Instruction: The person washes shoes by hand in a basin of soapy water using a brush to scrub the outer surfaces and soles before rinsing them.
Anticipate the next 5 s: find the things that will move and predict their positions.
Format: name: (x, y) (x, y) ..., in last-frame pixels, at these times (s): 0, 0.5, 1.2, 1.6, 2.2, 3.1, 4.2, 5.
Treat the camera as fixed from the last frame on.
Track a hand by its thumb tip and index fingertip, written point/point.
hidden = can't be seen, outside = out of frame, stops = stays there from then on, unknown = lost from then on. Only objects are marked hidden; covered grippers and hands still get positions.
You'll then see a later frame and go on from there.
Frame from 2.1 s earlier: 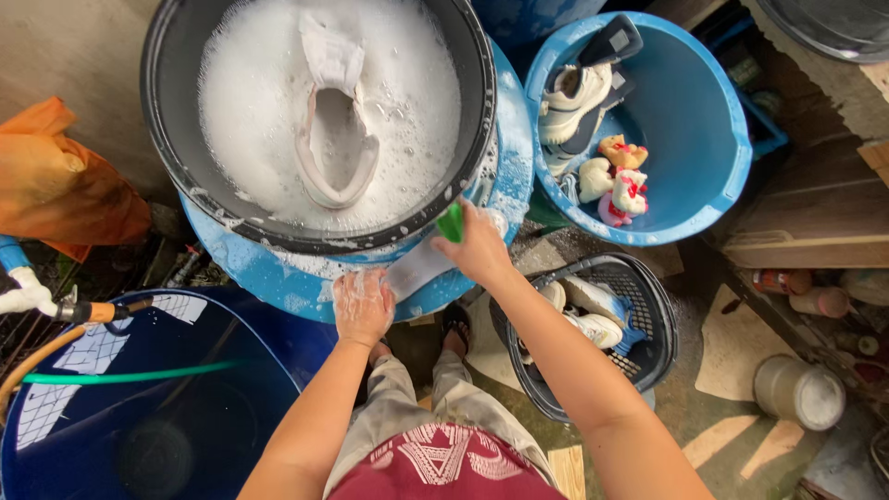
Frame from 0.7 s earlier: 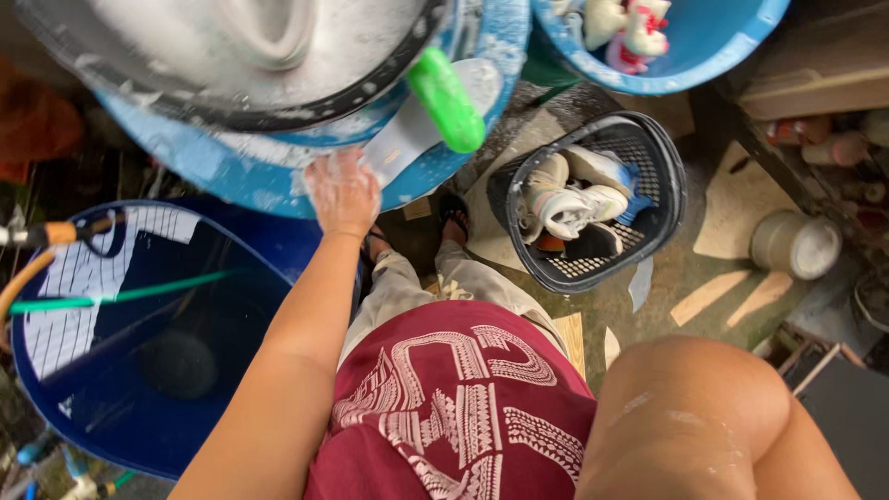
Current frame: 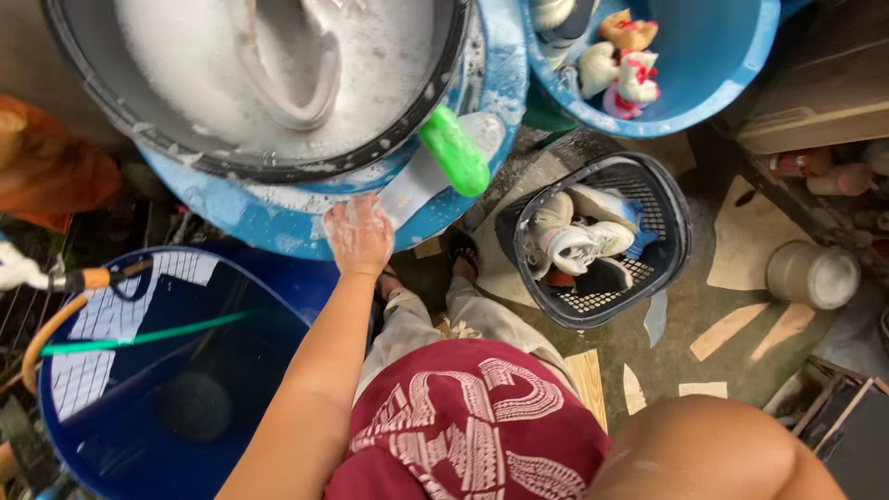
green scrub brush: (454, 151) (454, 151) (434, 133) (485, 103) (442, 109) (448, 85) (508, 109) (510, 140)
gray and blue shoe insole: (422, 179) (416, 174) (419, 181) (433, 168) (415, 180) (416, 166) (423, 149) (470, 163)
left hand: (380, 212)/(373, 195) (376, 211)/(368, 195) (379, 217)/(371, 201) (375, 215)/(367, 204) (378, 214)/(368, 202) (370, 211)/(361, 200) (368, 195)/(363, 181) (463, 108)/(472, 107)
right hand: outside (502, 392)/(481, 364) (432, 165)/(447, 119) (467, 145)/(494, 113) (431, 162)/(452, 131) (439, 142)/(457, 109) (486, 150)/(515, 122) (484, 184)/(507, 153)

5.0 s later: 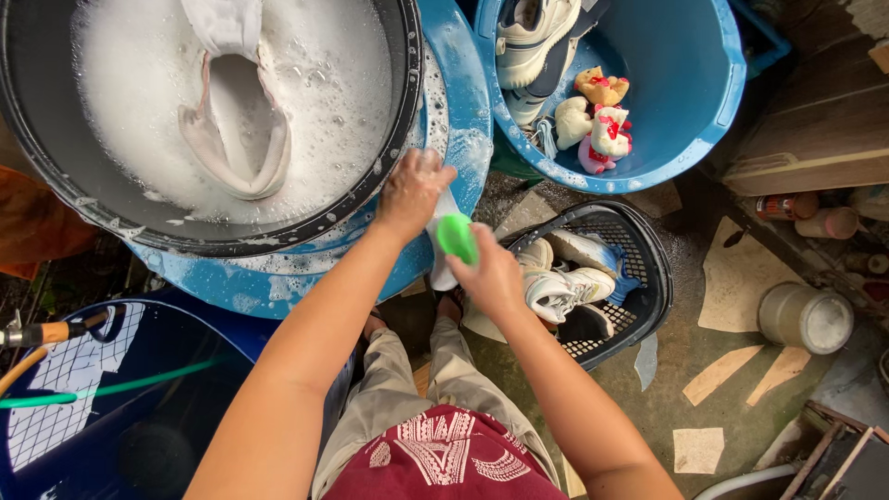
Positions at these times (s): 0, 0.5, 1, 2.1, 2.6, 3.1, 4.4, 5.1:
green scrub brush: (457, 239) (457, 222) (384, 263) (418, 218) (400, 262) (425, 209) (440, 140) (440, 140)
gray and blue shoe insole: (443, 229) (437, 222) (416, 223) (404, 242) (411, 227) (399, 247) (490, 236) (537, 218)
left hand: (436, 177)/(446, 175) (462, 295)/(442, 280) (367, 267)/(359, 257) (374, 261)/(361, 265) (371, 262)/(360, 262) (368, 263)/(355, 267) (495, 225)/(473, 193) (582, 208)/(560, 214)
right hand: (454, 253)/(478, 222) (446, 238)/(470, 208) (397, 271)/(410, 232) (423, 234)/(437, 202) (406, 267)/(413, 233) (416, 232)/(434, 211) (501, 241)/(483, 223) (504, 254)/(495, 243)

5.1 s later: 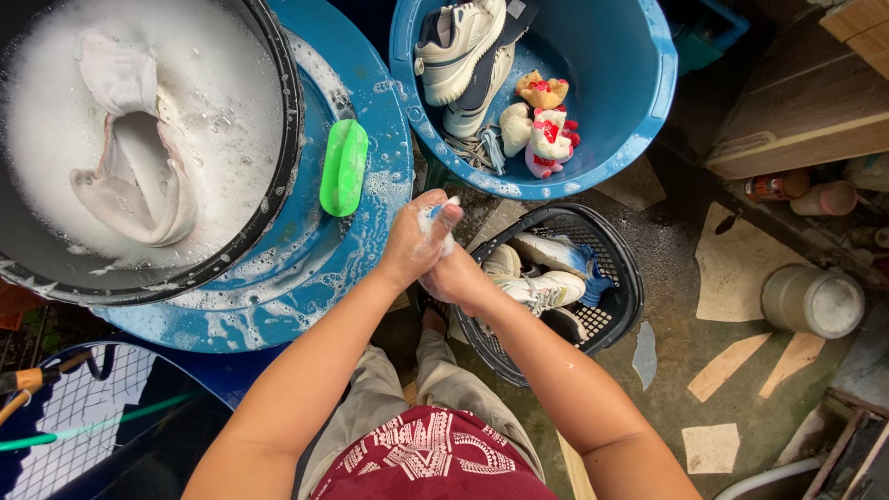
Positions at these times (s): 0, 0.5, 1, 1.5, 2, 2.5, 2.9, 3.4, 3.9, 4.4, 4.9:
green scrub brush: (343, 167) (343, 167) (343, 167) (343, 167) (343, 167) (343, 167) (365, 177) (203, 89) (211, 97) (103, 187) (154, 163)
gray and blue shoe insole: (439, 226) (450, 196) (500, 46) hidden hidden hidden hidden hidden hidden hidden hidden
white laceless sneaker: (135, 146) (135, 146) (135, 146) (169, 155) (142, 189) (161, 183) (178, 193) (124, 220) (124, 227) (129, 220) (85, 218)
left hand: (467, 213)/(452, 221) (452, 190)/(441, 179) (228, 181)/(211, 145) (149, 201)/(128, 171) (63, 217)/(50, 181) (177, 224)/(182, 217) (191, 221)/(186, 218) (103, 240)/(26, 232) (98, 261)/(79, 252) (104, 242)/(89, 225) (32, 243)/(20, 230)
right hand: (420, 264)/(412, 254) (439, 227)/(435, 217) (435, 84)/(461, 58) (145, 100)/(163, 56) (170, 191)/(168, 153) (248, 184)/(227, 171) (362, 177)/(379, 142) (190, 111)/(201, 69) (212, 114)/(220, 82) (89, 203)/(109, 172) (137, 185)/(167, 170)

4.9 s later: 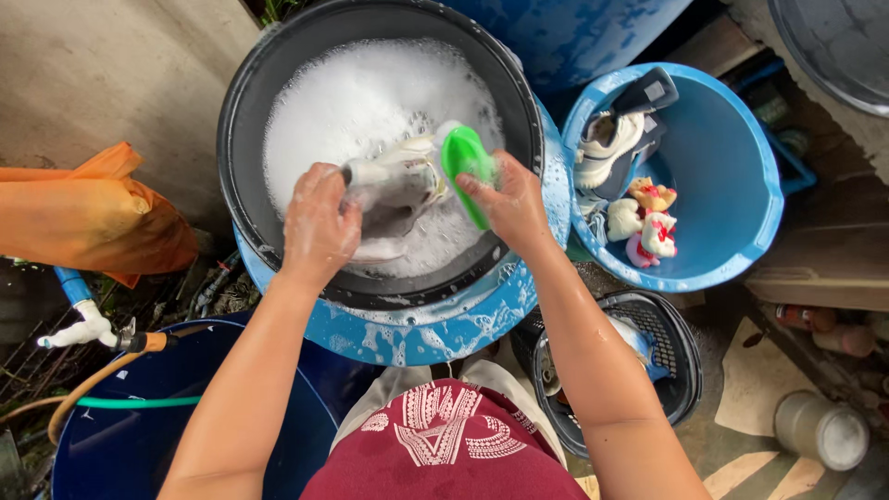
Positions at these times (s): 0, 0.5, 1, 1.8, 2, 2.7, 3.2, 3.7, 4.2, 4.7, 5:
green scrub brush: (468, 171) (608, 248) (572, 297) (506, 283) (555, 248) (540, 249) (555, 248) (544, 285) (547, 281) (570, 243) (550, 309)
white laceless sneaker: (396, 194) (580, 275) (564, 316) (537, 285) (530, 284) (531, 286) (534, 286) (539, 302) (531, 303) (535, 307) (534, 289)
left hand: (358, 201)/(352, 188) (480, 267)/(474, 253) (514, 307)/(511, 298) (490, 284)/(480, 269) (487, 287)/(473, 274) (480, 303)/(483, 284) (485, 302)/(484, 287) (507, 288)/(517, 276) (492, 288)/(506, 277) (519, 271)/(523, 253) (530, 289)/(535, 278)
right hand: (458, 184)/(471, 179) (599, 247)/(596, 247) (574, 301)/(571, 286) (527, 286)/(533, 274) (544, 259)/(558, 254) (539, 255)/(559, 234) (542, 261)/(562, 241) (530, 314)/(548, 295) (539, 297)/(553, 274) (537, 287)/(563, 243) (501, 320)/(534, 285)

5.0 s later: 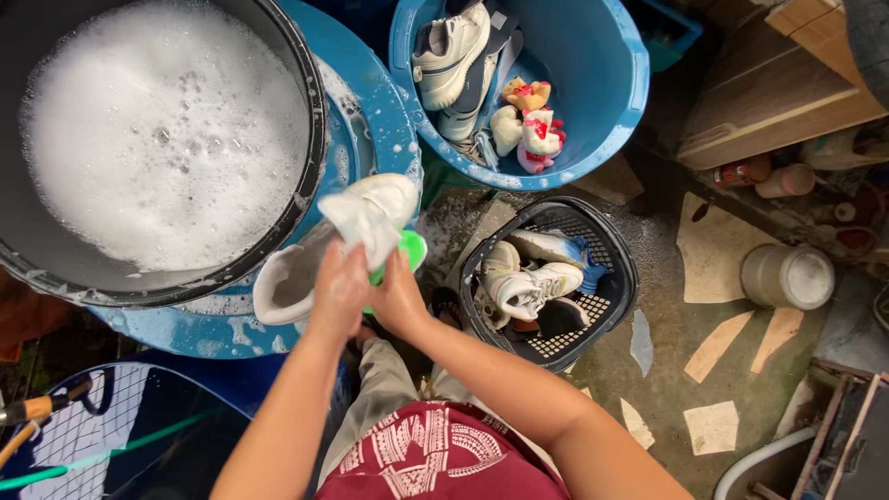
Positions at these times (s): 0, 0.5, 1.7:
green scrub brush: (404, 254) (336, 263) (338, 287)
white laceless sneaker: (338, 247) (329, 261) (334, 268)
left hand: (357, 245)/(366, 230) (334, 298)/(323, 292) (324, 317)/(323, 309)
right hand: (358, 286)/(376, 236) (352, 270)/(364, 236) (345, 295)/(353, 260)

